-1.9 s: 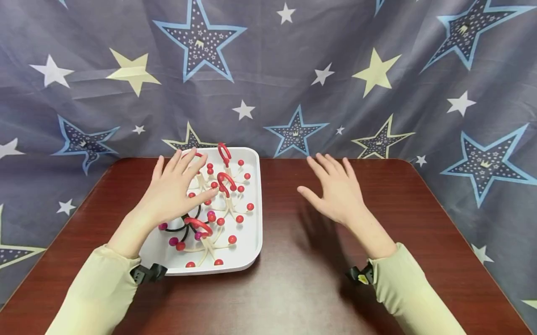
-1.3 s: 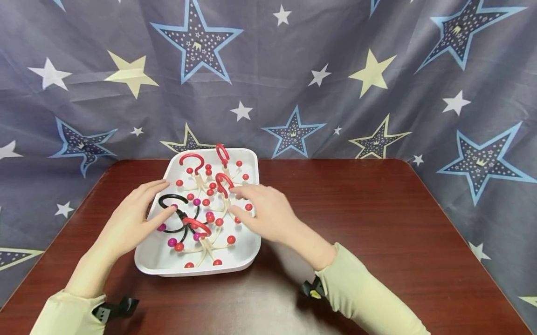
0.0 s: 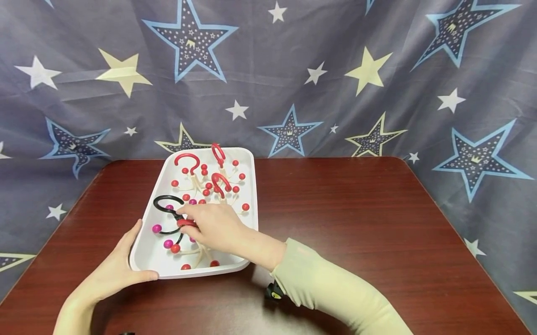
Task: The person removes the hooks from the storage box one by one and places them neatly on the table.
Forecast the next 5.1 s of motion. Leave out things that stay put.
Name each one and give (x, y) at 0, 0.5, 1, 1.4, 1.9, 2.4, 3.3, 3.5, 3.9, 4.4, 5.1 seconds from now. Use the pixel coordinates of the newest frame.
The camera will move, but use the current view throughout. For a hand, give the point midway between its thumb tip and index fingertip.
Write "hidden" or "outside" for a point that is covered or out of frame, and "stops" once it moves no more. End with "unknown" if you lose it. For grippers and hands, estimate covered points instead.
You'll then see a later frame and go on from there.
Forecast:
cream multi-prong hanger with red hook: (201, 245) (203, 234) (225, 212) (265, 190) (287, 176) stops
right hand: (177, 220) (184, 211) (211, 183) (253, 164) (280, 153) (279, 151) (278, 152) (278, 152) (256, 151) (213, 173) (210, 175)

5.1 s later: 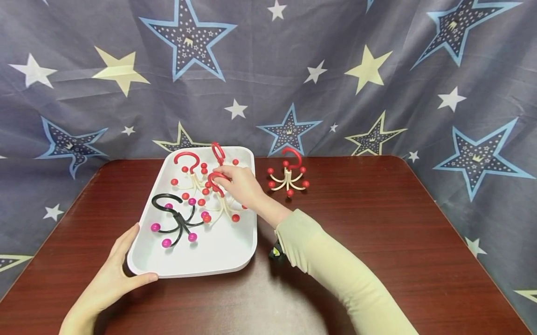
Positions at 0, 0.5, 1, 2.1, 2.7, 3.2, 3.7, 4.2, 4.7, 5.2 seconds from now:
cream multi-prong hanger with red hook: (222, 196) (223, 194) (232, 184) (286, 180) (321, 180) (327, 173) stops
right hand: (209, 175) (210, 169) (221, 159) (278, 151) (315, 153) (323, 148) (325, 148) (327, 150) (324, 140) (284, 136)

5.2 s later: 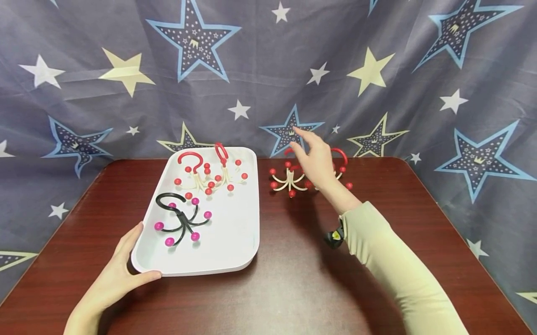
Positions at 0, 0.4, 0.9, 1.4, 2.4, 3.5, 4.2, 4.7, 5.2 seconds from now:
black multi-prong hanger with magenta tips: (181, 216) (181, 216) (181, 216) (181, 216) (181, 212) (250, 179) (289, 187) (295, 194) (294, 198)
right hand: (287, 135) (254, 142) (209, 167) (172, 184) (161, 189) (242, 151) (284, 161) (290, 170) (291, 176)

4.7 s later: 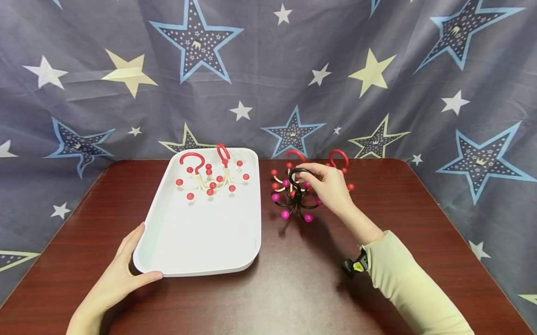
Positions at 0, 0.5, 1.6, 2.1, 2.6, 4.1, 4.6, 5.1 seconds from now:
cream multi-prong hanger with red hook: (227, 168) (227, 168) (227, 168) (227, 168) (225, 168) (228, 168) (237, 167) (258, 169)
right hand: (292, 170) (292, 177) (257, 150) (230, 149) (222, 152) (226, 148) (238, 144) (260, 143)

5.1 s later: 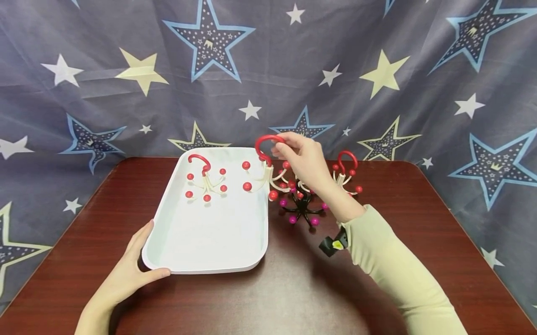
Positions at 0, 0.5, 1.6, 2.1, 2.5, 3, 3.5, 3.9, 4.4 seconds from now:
cream multi-prong hanger with red hook: (268, 168) (298, 167) (355, 178) (358, 190) (352, 198) (350, 203) stops
right hand: (270, 142) (303, 140) (365, 154) (366, 169) (359, 177) (356, 184) (351, 179) (327, 163) (269, 156)

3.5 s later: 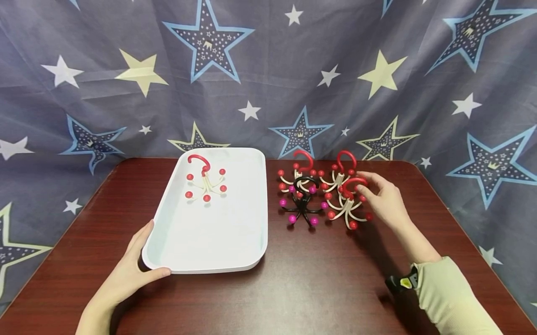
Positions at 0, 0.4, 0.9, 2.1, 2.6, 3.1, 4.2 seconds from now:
cream multi-prong hanger with red hook: (205, 176) (205, 176) (205, 176) (205, 176) (205, 176) (205, 177) (234, 174)
right hand: (350, 179) (326, 163) (268, 155) (203, 158) (201, 164) (203, 162) (237, 157)

